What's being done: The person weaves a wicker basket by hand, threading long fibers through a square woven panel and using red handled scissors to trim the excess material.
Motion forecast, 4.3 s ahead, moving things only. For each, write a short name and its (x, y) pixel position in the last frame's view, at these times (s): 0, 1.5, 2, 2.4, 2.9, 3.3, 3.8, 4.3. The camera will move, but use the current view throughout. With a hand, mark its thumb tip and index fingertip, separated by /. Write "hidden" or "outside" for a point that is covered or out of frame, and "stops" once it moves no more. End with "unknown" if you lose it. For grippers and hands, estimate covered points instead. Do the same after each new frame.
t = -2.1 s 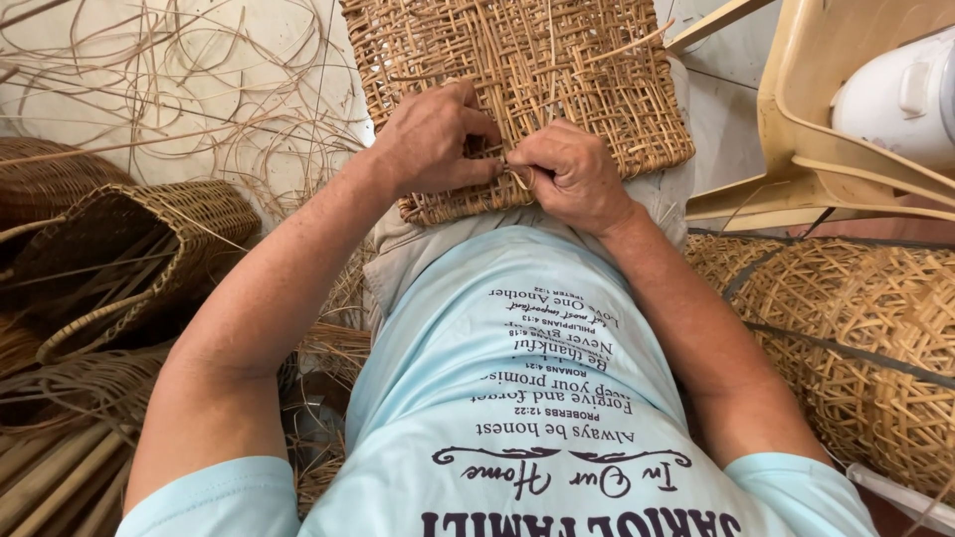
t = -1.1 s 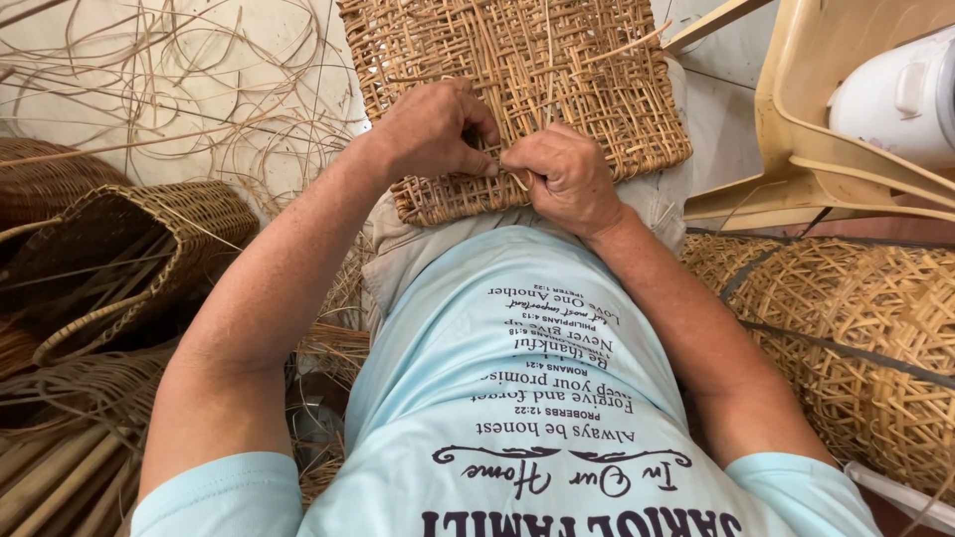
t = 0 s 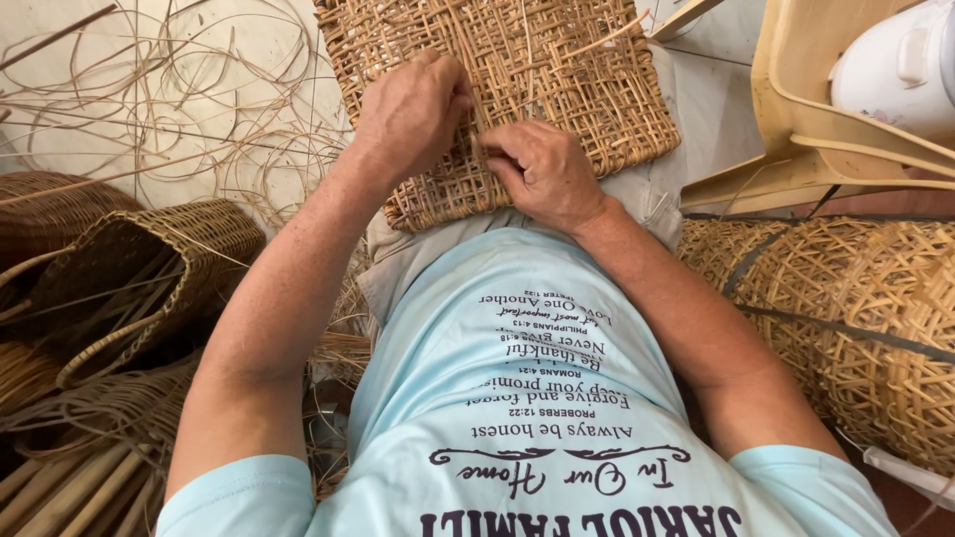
square woven wicker panel: (494, 75) (484, 69) (478, 67) (477, 72) (480, 71) (478, 67) (474, 54) (472, 56)
short thin wicker strand: (475, 134) (441, 71) (432, 69) (458, 89) (456, 92) (457, 96) (457, 90) (455, 99)
left hand: (464, 85)/(457, 98) (432, 46)/(432, 49) (430, 42)/(430, 55) (440, 93)/(443, 89) (447, 93)/(450, 88) (445, 89)/(451, 92) (466, 89)/(444, 88) (440, 96)/(444, 97)
right hand: (487, 158)/(481, 144) (440, 84)/(457, 88) (437, 87)/(433, 77) (470, 86)/(461, 90) (464, 90)/(461, 96) stops

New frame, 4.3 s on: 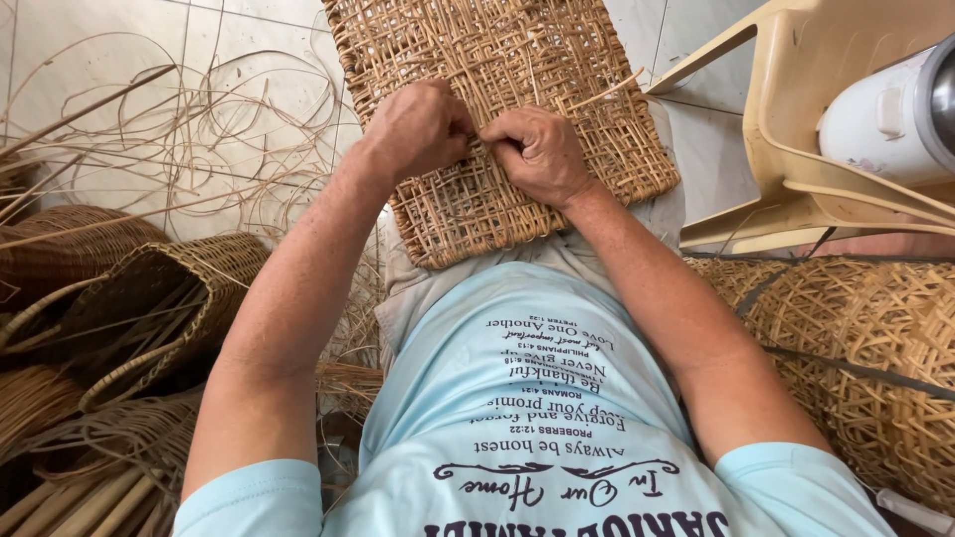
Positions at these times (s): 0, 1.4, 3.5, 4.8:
square woven wicker panel: (492, 101) (493, 103) (628, 39) (524, 76)
left hand: (462, 136)/(466, 137) (454, 88)/(447, 97) outside (276, 143)/(259, 75)
right hand: (490, 133)/(482, 141) (483, 136)/(469, 137) outside/(933, 26) (753, 192)/(794, 101)

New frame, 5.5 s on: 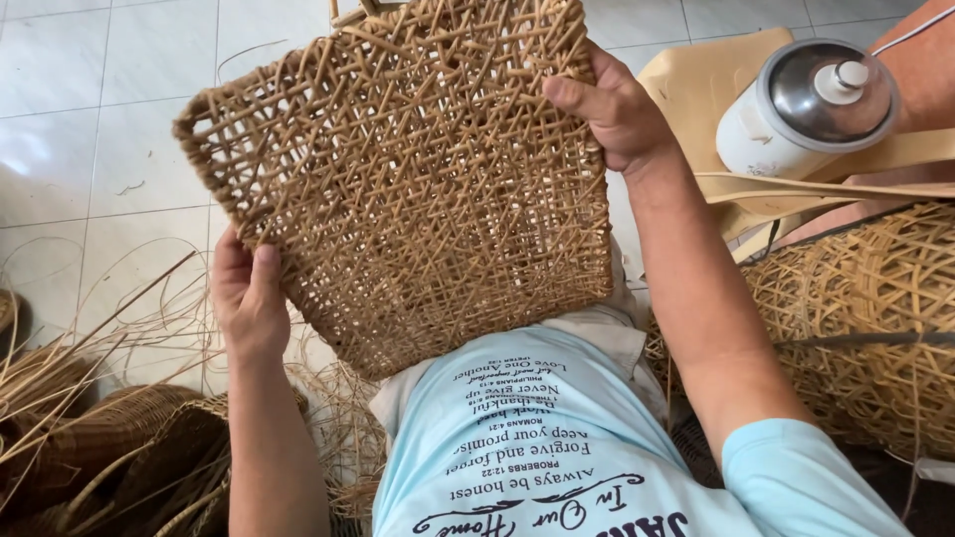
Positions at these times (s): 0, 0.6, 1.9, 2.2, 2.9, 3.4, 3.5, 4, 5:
square woven wicker panel: (425, 186) (438, 171) (450, 159) (452, 159) (486, 148) (458, 176) (470, 205) (475, 205) (465, 208)
left hand: (264, 249)/(260, 218) (506, 41)/outside (471, 34)/(490, 2) (474, 43)/outside (486, 36)/outside (476, 190)/(486, 147) (457, 266)/(461, 219) (454, 272)/(452, 237) (452, 265)/(451, 238)
right hand: (549, 86)/(546, 77) (570, 98)/(557, 57) (592, 134)/(584, 92) (598, 138)/(589, 91) (610, 132)/(604, 117) (557, 105)/(553, 88) (554, 126)/(551, 127) (612, 299)/(603, 269) outside

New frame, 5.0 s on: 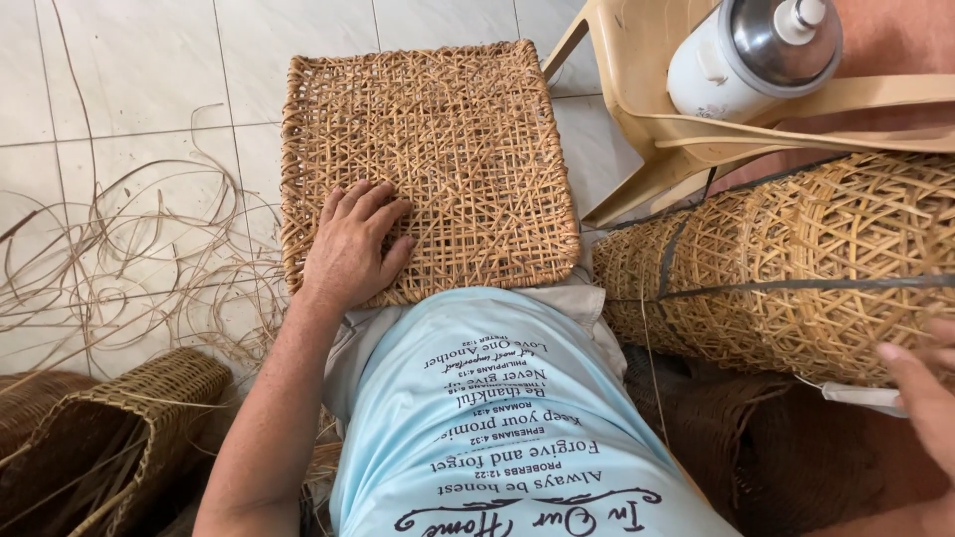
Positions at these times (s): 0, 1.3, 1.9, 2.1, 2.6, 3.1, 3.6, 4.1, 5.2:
square woven wicker panel: (425, 169) (430, 134) (407, 90) (410, 96) (402, 90) (399, 93) (416, 68) (428, 50) (413, 59)
long wicker strand: hidden (619, 346) (624, 329) (616, 340) (631, 218) (656, 19) outside (710, 146) (673, 45)
left hand: (413, 236)/(409, 203) (403, 239)/(400, 195) (220, 142)/(230, 142) (211, 133)/(227, 139) (204, 152)/(221, 131) (145, 108)/outside outside outside outside
right hand: (879, 344)/(907, 315) (559, 60)/(565, 50) (601, 38)/outside (597, 16)/(596, 10) (610, 2)/outside (627, 30)/outside (643, 39)/outside (668, 128)/(654, 101) (648, 38)/(633, 34)

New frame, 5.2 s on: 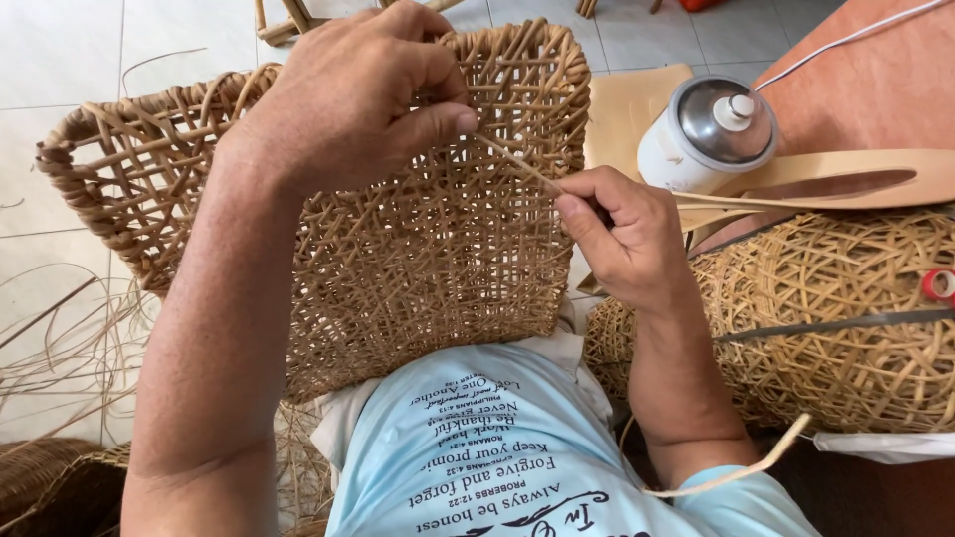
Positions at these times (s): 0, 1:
long wicker strand: (582, 206) (554, 206)
left hand: (478, 126)/(459, 105) (492, 151)/(488, 137)
right hand: (562, 202)/(552, 198) (535, 202)/(524, 186)

